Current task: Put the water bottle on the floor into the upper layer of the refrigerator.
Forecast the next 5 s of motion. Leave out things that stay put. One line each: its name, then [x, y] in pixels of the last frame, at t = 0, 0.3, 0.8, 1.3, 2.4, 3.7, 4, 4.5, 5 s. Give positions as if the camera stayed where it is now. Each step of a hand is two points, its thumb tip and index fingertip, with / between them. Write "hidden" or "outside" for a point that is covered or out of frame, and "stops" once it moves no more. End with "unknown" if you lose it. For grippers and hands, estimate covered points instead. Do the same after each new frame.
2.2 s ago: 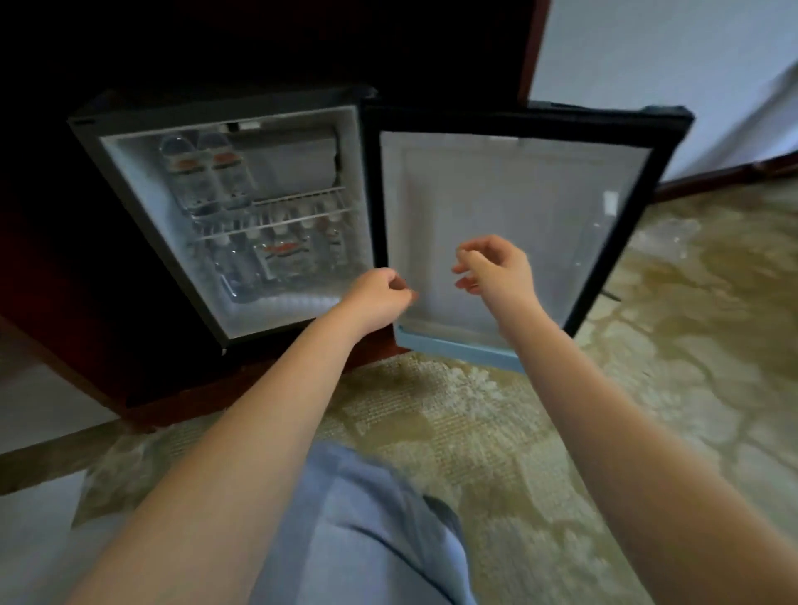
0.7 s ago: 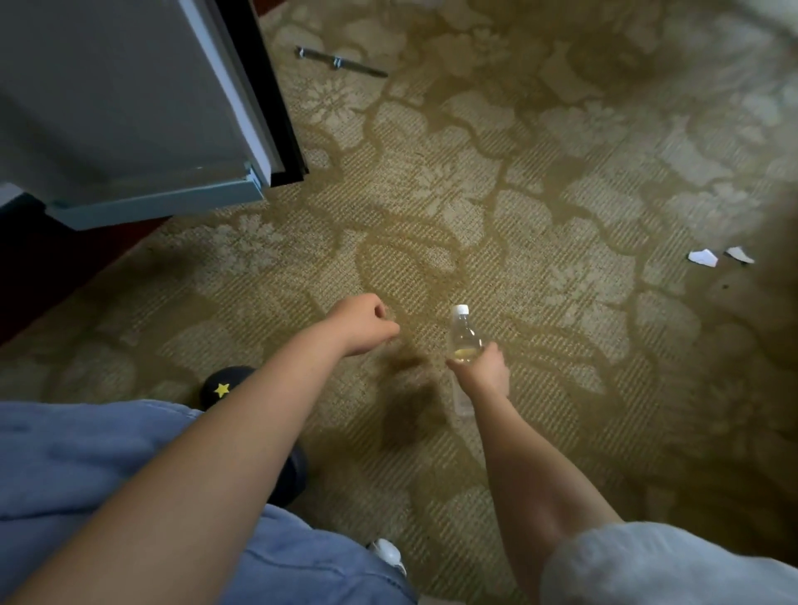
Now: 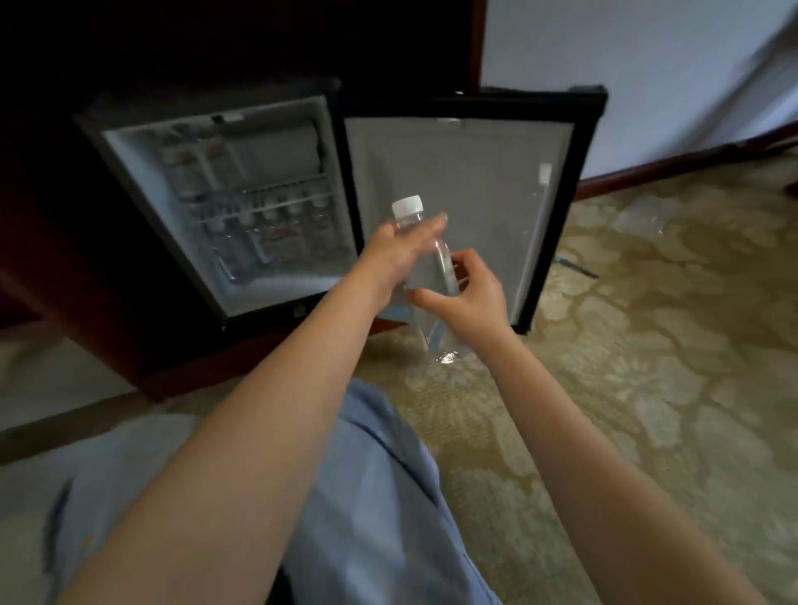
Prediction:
clear water bottle with white cap: [430, 282] [237, 222] [45, 374] [60, 525] [103, 533] [267, 224] [280, 186] [254, 169] [258, 167]
clear water bottle with white cap: hidden hidden hidden hidden outside [160, 249] [207, 250] [203, 214] [208, 215]
left hand: [448, 218]/[438, 228] [217, 129]/[223, 148] outside outside outside [173, 227]/[150, 230] [213, 230]/[199, 238] [211, 199]/[197, 200] [217, 200]/[204, 202]
right hand: [405, 292]/[440, 275] [211, 241]/[251, 198] [8, 417]/[57, 368] [26, 576]/[70, 517] [78, 580]/[113, 518] [244, 235]/[278, 209] [254, 200]/[289, 182] [239, 181]/[255, 159] [246, 183]/[260, 161]

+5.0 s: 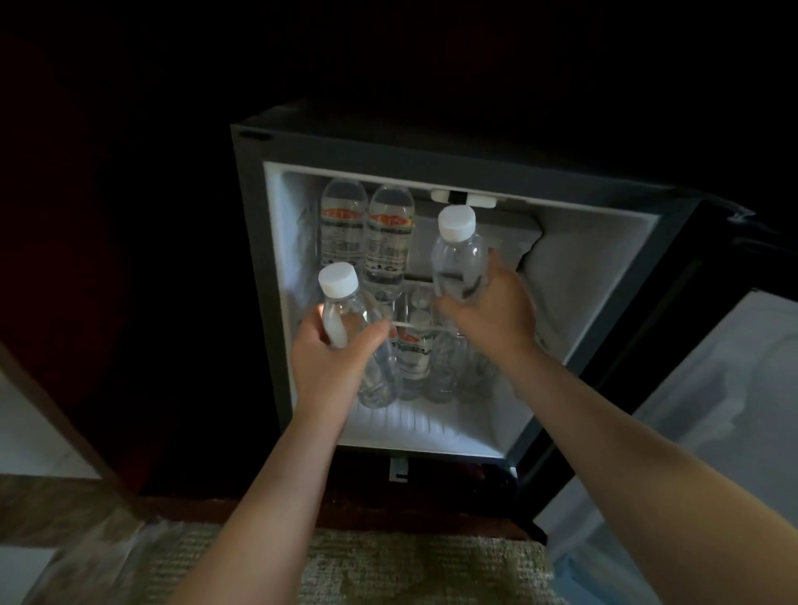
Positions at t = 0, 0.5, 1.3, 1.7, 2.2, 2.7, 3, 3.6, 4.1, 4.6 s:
clear water bottle with white cap: [458, 274] [513, 269] [486, 262] [488, 257] [427, 240] [433, 241] [431, 239] [431, 238] [424, 247] [424, 247]
clear water bottle with white cap: [359, 334] [365, 334] [356, 335] [370, 340] [370, 333] [372, 338] [365, 343] [361, 342] [399, 335] [488, 314]
left hand: [386, 318]/[361, 309] [393, 317]/[369, 308] [382, 320]/[358, 308] [403, 324]/[376, 316] [400, 323]/[380, 306] [404, 324]/[378, 312] [398, 327]/[374, 315] [398, 321]/[370, 319] [439, 324]/[394, 308] [453, 337]/[414, 303]
right hand: [431, 294]/[462, 265] [480, 280]/[508, 263] [457, 285]/[478, 259] [454, 280]/[477, 254] [408, 248]/[429, 232] [410, 252]/[433, 234] [408, 262]/[434, 238] [405, 282]/[442, 259] [405, 417]/[395, 346] [475, 336]/[474, 340]

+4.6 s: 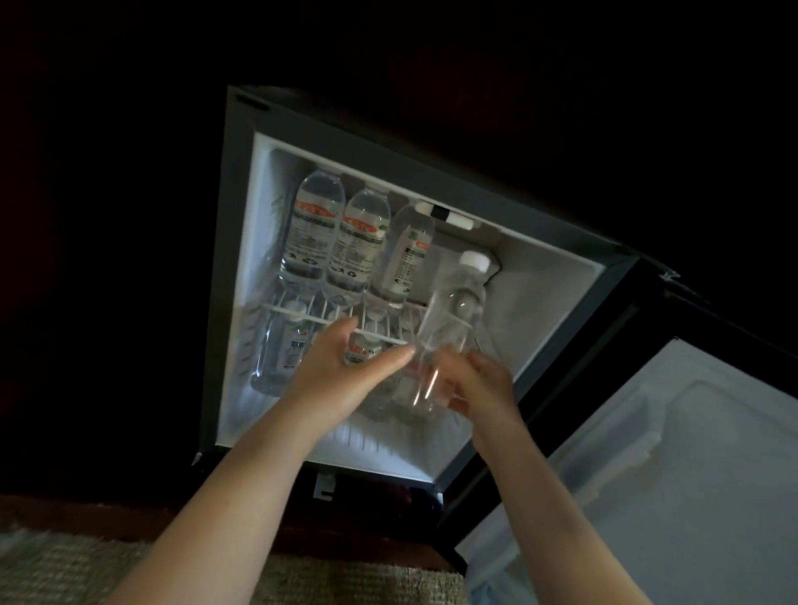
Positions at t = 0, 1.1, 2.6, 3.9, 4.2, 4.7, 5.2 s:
clear water bottle with white cap: [446, 332] [449, 267] hidden hidden hidden hidden hidden
left hand: [416, 344]/[379, 308] [392, 366]/[362, 320] unknown
right hand: [432, 351]/[429, 355] [421, 284]/[445, 276] unknown

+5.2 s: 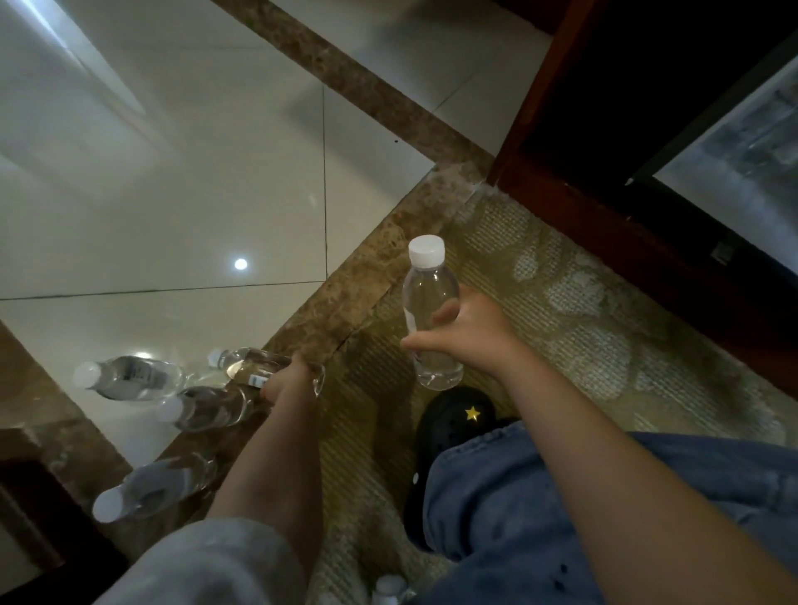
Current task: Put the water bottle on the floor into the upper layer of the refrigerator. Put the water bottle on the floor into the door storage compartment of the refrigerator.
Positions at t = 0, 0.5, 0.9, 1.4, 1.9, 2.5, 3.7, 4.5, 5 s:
clear water bottle with white cap: [433, 313] [498, 286] outside outside outside outside outside stops
clear water bottle with white cap: [267, 371] [367, 286] [535, 154] outside outside outside outside outside outside
left hand: [301, 350]/[286, 379] [394, 286]/[378, 297] [551, 179]/[528, 180] outside outside outside outside outside outside
right hand: [399, 336]/[422, 290] [445, 298]/[481, 267] [655, 219]/[719, 183] outside outside outside outside outside outside

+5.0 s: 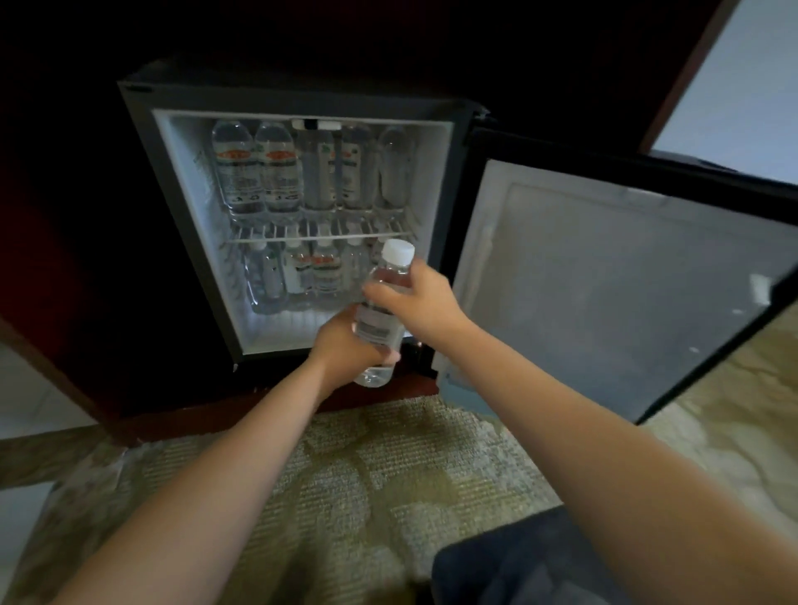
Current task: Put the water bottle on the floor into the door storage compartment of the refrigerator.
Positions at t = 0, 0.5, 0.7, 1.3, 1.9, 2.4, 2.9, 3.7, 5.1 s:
clear water bottle with white cap: [382, 313] [512, 321] [494, 338] [481, 348] stops
left hand: [407, 353]/[388, 323] [456, 328]/[442, 297] [458, 318]/[445, 295] [453, 295]/[458, 301] [357, 334]/[357, 343] outside outside outside unknown
right hand: [361, 284]/[382, 269] [500, 304]/[524, 297] [478, 317]/[498, 312] [456, 337]/[478, 329] [403, 328]/[403, 343] outside outside outside outside

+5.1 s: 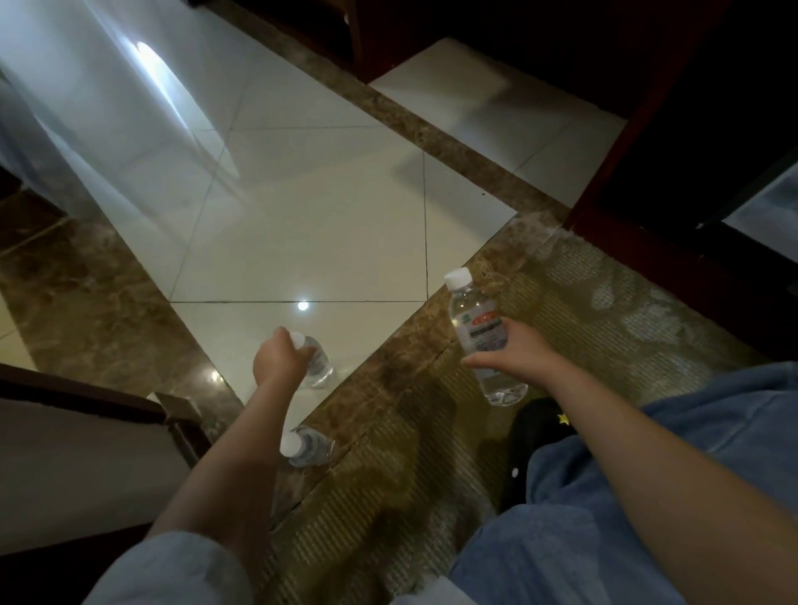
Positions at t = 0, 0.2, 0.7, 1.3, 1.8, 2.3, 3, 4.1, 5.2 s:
clear water bottle with white cap: [485, 338] [491, 323] outside outside outside outside outside stops
clear water bottle with white cap: [311, 359] [371, 334] [722, 211] outside outside outside outside outside outside
left hand: [310, 343]/[290, 345] [368, 308]/[343, 312] [676, 173]/[636, 151] outside outside outside outside outside outside
right hand: [461, 359]/[470, 334] [465, 346]/[477, 321] [780, 222]/outside outside outside outside outside outside outside

